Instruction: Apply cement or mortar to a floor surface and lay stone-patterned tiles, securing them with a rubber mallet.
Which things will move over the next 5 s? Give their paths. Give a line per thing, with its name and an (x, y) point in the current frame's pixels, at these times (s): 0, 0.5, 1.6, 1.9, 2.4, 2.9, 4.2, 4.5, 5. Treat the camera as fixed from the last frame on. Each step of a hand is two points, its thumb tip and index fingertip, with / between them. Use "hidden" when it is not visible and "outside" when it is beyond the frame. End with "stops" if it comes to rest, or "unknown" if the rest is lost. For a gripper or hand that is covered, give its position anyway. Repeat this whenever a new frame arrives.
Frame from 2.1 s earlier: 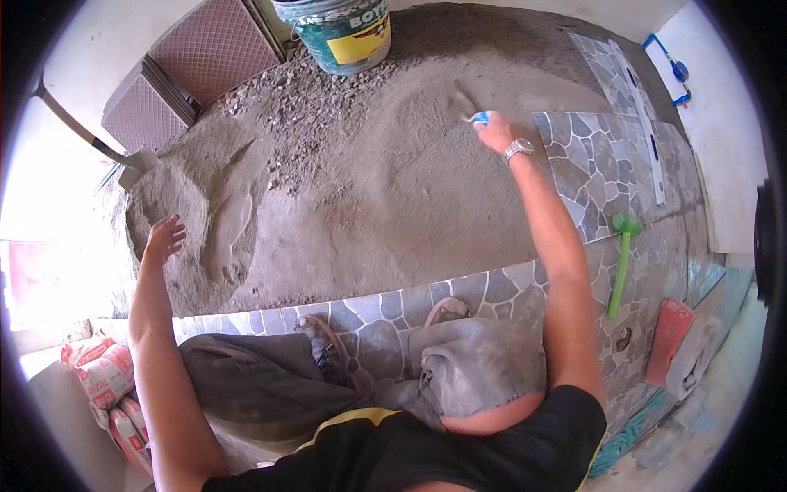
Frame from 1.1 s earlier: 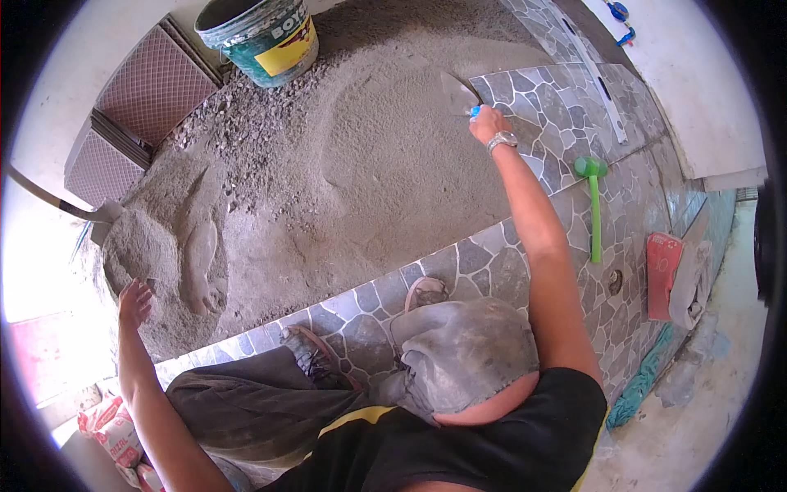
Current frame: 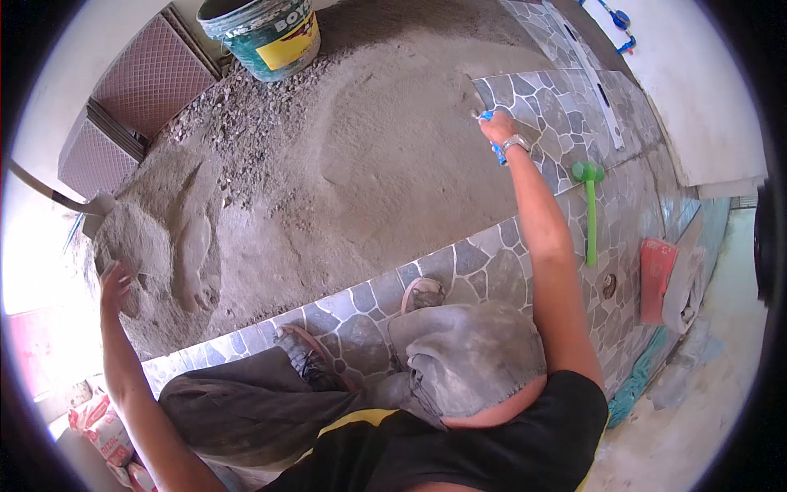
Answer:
blue-handled trowel: (481, 114) (481, 111) (358, 247) (369, 245) (463, 204) (360, 181) (267, 220) (248, 180) (244, 117)
stone-patterned square tile: (153, 76) (153, 76) (153, 76) (153, 76) (153, 76) (150, 83) (177, 117) (190, 116) (192, 114)
left hand: (116, 263)/(119, 263) (133, 266)/(137, 268) (97, 200)/(93, 206) (109, 171)/(107, 172) (138, 77)/(139, 63) (128, 69)/(125, 50) (140, 104)/(148, 83) (177, 91)/(184, 72) (201, 73)/(212, 52)
right hand: (481, 119)/(491, 121) (480, 118)/(487, 125) (376, 276)/(379, 275) (377, 271)/(384, 267) (460, 249)/(478, 221) (347, 223)/(384, 193) (270, 245)/(292, 243) (238, 198)/(256, 206) (239, 132)/(248, 147)

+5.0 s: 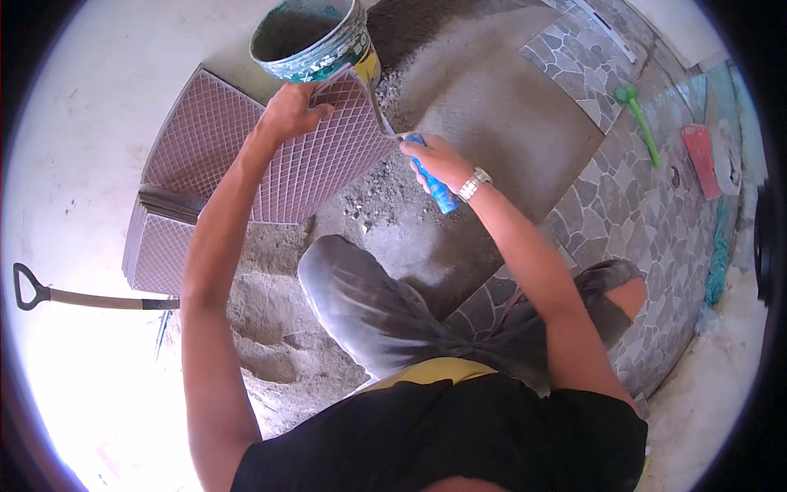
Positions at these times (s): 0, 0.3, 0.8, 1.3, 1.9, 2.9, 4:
blue-handled trowel: (401, 137) (407, 158) (402, 150) (424, 135) (377, 170) (377, 166) (431, 177)
right hand: (405, 150)/(414, 161) (408, 166)/(416, 176) (403, 156)/(411, 169) (412, 158)/(415, 168) (363, 194)/(381, 194) (364, 191)/(377, 185) (422, 192)/(428, 196)

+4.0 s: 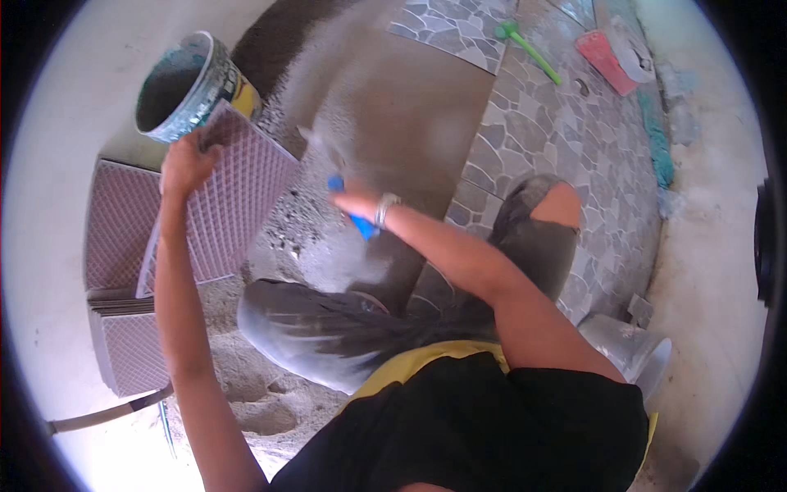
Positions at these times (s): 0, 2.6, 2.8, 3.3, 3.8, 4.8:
blue-handled trowel: (332, 176) (472, 120) (476, 109) (467, 95) (455, 81) (394, 70)
stone-patterned square tile: (225, 197) (218, 201) (222, 193) (237, 184) stops
left hand: (214, 144)/(204, 125) (179, 154)/(161, 141) (188, 152)/(170, 139) (208, 149)/(201, 132) (205, 155)/(196, 133) (208, 163)/(198, 149)
right hand: (329, 194)/(337, 195) (472, 133)/(482, 144) (475, 112)/(485, 126) (465, 99)/(473, 107) (447, 87)/(454, 96) (397, 76)/(407, 78)

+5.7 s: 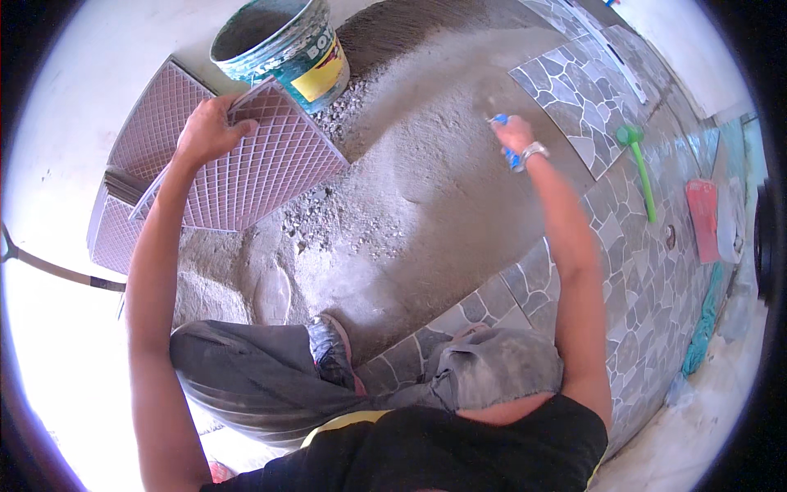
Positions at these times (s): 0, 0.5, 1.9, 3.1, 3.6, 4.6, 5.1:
blue-handled trowel: (496, 118) (527, 141) (423, 162) (472, 133) (522, 143) (466, 232) (468, 255)
stone-patterned square tile: (256, 160) (254, 161) (251, 163) (257, 157) (254, 160) (245, 168) (244, 183)
left hand: (247, 125)/(244, 102) (244, 124)/(242, 97) (244, 122)/(243, 98) (245, 119)/(238, 100) (251, 111)/(244, 85) (236, 110)/(231, 87) (241, 126)/(246, 107)
right hand: (492, 120)/(500, 136) (524, 146)/(533, 158) (440, 172)/(446, 160) (477, 141)/(488, 141) (517, 151)/(529, 160) (475, 248)/(488, 238) (482, 275)/(486, 257)

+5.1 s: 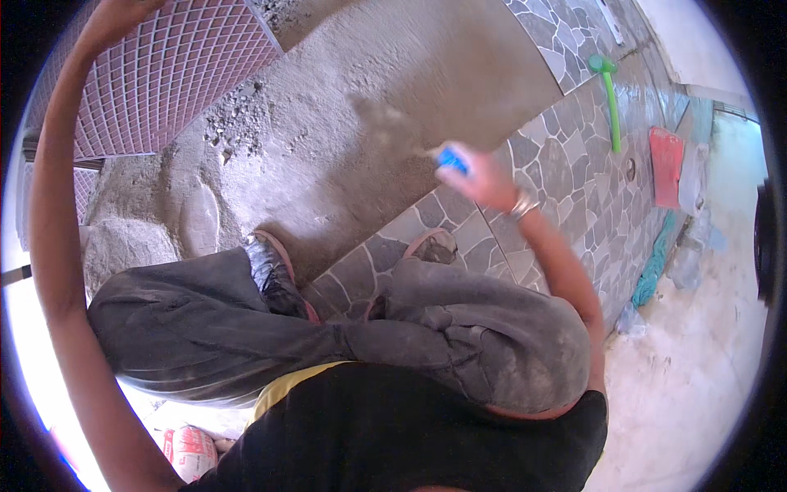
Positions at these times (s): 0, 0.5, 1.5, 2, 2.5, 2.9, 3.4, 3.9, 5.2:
blue-handled trowel: (433, 153) (481, 127) outside (451, 42) (451, 106) (349, 186) (389, 207) (466, 219) (378, 229)
stone-patterned square tile: (166, 68) (180, 62) (183, 48) (178, 52) (168, 54) (172, 54) (177, 54) (181, 51) (243, 170)
left hand: outside outside (179, 4)/outside outside (158, 6)/outside (113, 50)/(114, 36) (121, 45)/(116, 34) (125, 40)/(120, 28) (266, 256)/(277, 212)
right hand: (450, 176)/(453, 157) (508, 126)/(490, 116) (451, 3)/(458, 12) (439, 62)/(450, 67) (450, 121)/(463, 126) (359, 204)/(369, 190) (404, 217)/(411, 205) (468, 228)/(472, 231) (348, 189)/(340, 186)

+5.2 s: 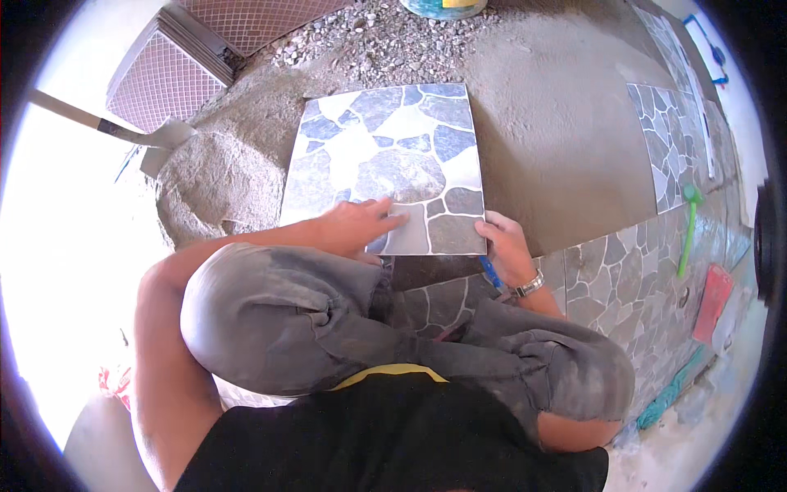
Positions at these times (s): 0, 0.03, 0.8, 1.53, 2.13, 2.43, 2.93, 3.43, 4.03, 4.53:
blue-handled trowel: (487, 268) (487, 268) (481, 248) (476, 230) stops
stone-patterned square tile: (387, 166) (386, 166) (381, 159) outside (577, 154) (583, 153) (596, 156) (594, 155) (585, 155) (582, 154)
left hand: (375, 251)/(404, 218) (372, 239)/(394, 205) (401, 75)/(380, 74) unknown
right hand: (476, 224)/(467, 218) (475, 226)/(466, 220) (453, 243)/(461, 242) (594, 172)/(580, 159) (608, 225)/(599, 229) (609, 220)/(603, 222) (616, 217)/(610, 219) stops

